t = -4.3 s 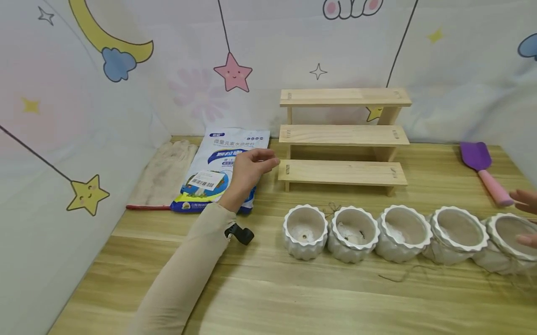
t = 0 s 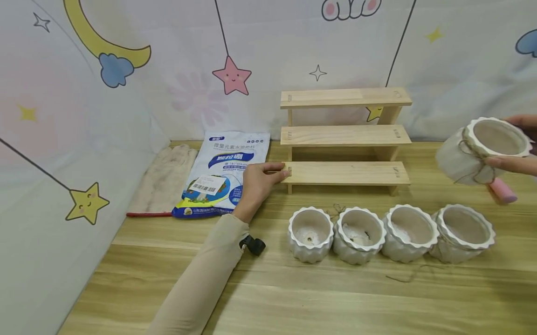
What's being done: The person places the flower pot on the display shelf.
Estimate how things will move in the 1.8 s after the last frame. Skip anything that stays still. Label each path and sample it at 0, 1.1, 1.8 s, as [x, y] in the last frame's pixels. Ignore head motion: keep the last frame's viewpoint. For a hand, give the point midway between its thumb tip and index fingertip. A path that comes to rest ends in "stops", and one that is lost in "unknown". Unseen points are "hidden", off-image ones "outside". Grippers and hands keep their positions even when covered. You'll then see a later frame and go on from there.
white ribbed flower pot with twine bow: [482, 151] [415, 104] [355, 83]
right hand: [482, 143] [417, 94] [356, 73]

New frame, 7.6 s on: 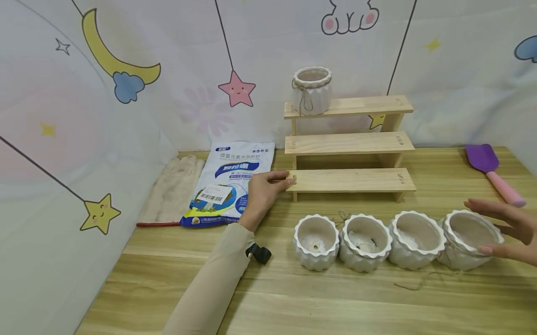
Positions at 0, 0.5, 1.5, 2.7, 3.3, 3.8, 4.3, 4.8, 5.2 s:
white ribbed flower pot with twine: [468, 240] [470, 240] [470, 239] [457, 178] [428, 158] [410, 140] [392, 126] [374, 112] [368, 104]
right hand: [465, 222] [467, 230] [464, 231] [457, 170] [427, 150] [410, 131] [389, 117] [372, 101] [365, 93]

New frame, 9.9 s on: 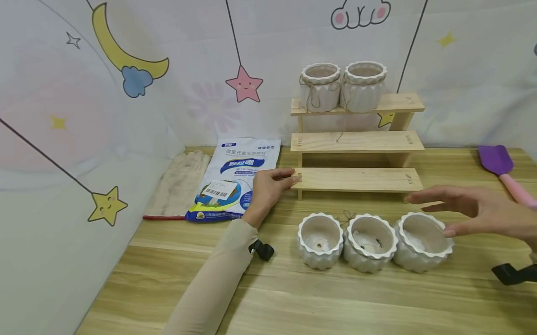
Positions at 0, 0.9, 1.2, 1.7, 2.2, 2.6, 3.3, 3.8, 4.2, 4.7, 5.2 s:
plain white ribbed flower pot: [423, 242] [423, 242] [423, 241] [422, 241] [420, 227] [421, 210] [428, 173] [431, 134] [430, 103] [422, 83] [416, 79]
right hand: [421, 211] [422, 226] [421, 228] [421, 230] [420, 216] [427, 202] [431, 165] [435, 128] [436, 95] [426, 76] [420, 72]

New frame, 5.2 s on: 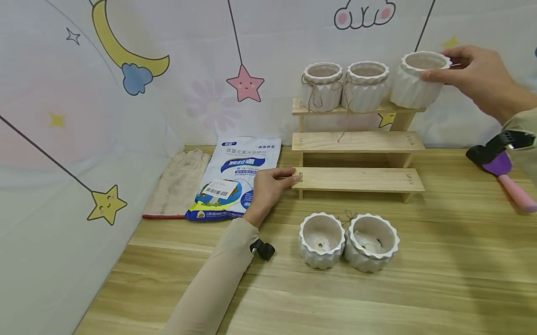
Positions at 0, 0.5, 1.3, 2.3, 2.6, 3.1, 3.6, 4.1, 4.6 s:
right hand: [422, 73] [416, 74] [410, 77] [423, 68] [427, 73] [415, 102] [395, 143] [383, 182] [379, 204]

